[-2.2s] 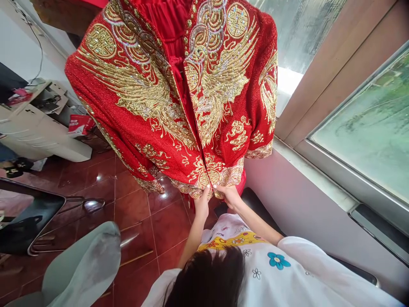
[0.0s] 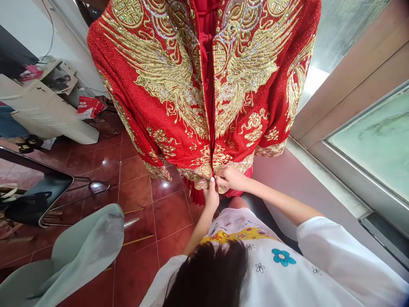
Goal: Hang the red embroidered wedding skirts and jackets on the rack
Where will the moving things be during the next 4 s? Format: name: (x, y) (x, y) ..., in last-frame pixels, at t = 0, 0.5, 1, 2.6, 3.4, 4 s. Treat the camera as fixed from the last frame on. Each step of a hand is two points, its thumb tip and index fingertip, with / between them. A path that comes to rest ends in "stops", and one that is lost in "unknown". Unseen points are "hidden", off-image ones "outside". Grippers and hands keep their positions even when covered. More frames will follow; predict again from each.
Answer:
red jacket with gold phoenix embroidery: (208, 94) (209, 97) (208, 98) (213, 99) (218, 97) (220, 103)
right hand: (215, 178)/(222, 183) (215, 178)/(220, 179) (215, 139)/(220, 141) (327, 13)/outside outside/(300, 14) outside

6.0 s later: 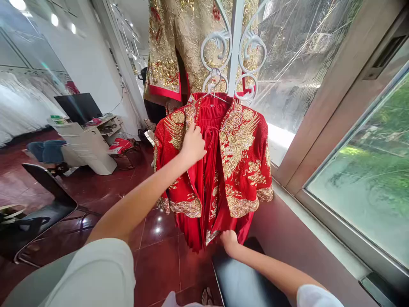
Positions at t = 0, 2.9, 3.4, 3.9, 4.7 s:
red jacket with gold phoenix embroidery: (233, 158) (282, 277) hidden hidden hidden
red pleated skirt with gold embroidery: (210, 200) (208, 164) (208, 163) (207, 170) (206, 174)
left hand: (208, 147)/(202, 147) (167, 179)/(157, 167) (210, 158)/(211, 163) (209, 203)/(207, 206) (207, 178)/(207, 174)

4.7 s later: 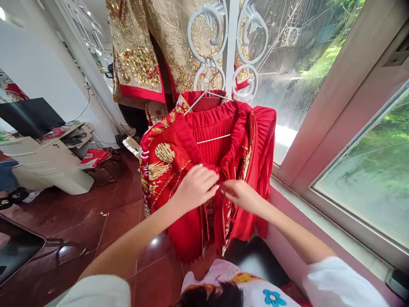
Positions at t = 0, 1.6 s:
red pleated skirt with gold embroidery: (208, 188) (207, 196)
left hand: (214, 200)/(213, 194) (187, 169)/(175, 178)

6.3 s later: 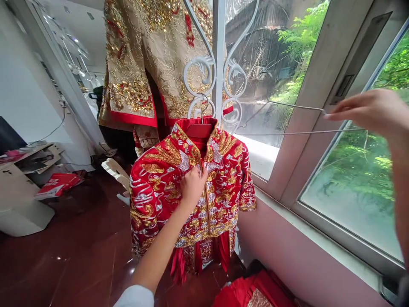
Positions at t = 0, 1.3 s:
white wire hanger: (275, 115) (248, 138)
left hand: (204, 170)/(200, 175) (215, 245)/(214, 249)
right hand: (326, 107)/(331, 114) (213, 188)/(215, 182)

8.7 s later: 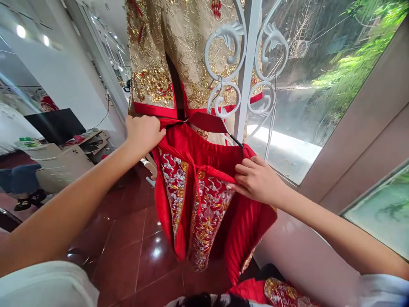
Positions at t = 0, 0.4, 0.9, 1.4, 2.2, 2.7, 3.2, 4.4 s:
red skirt with silver and gold panels: (211, 200) (214, 200) (221, 195) (215, 194) (212, 198) (218, 195) (206, 195) (218, 195)
left hand: (169, 129)/(152, 133) (173, 143)/(163, 129) (218, 186)/(214, 181) (201, 196)/(204, 196) (199, 193)/(201, 197) (191, 198)/(193, 201) unknown
right hand: (229, 185)/(242, 185) (224, 167)/(229, 174) (217, 201)/(216, 188) (208, 203)/(206, 199) (201, 199)/(202, 206) (207, 237)/(213, 245) (242, 163)/(264, 143) (280, 177)/(277, 178)

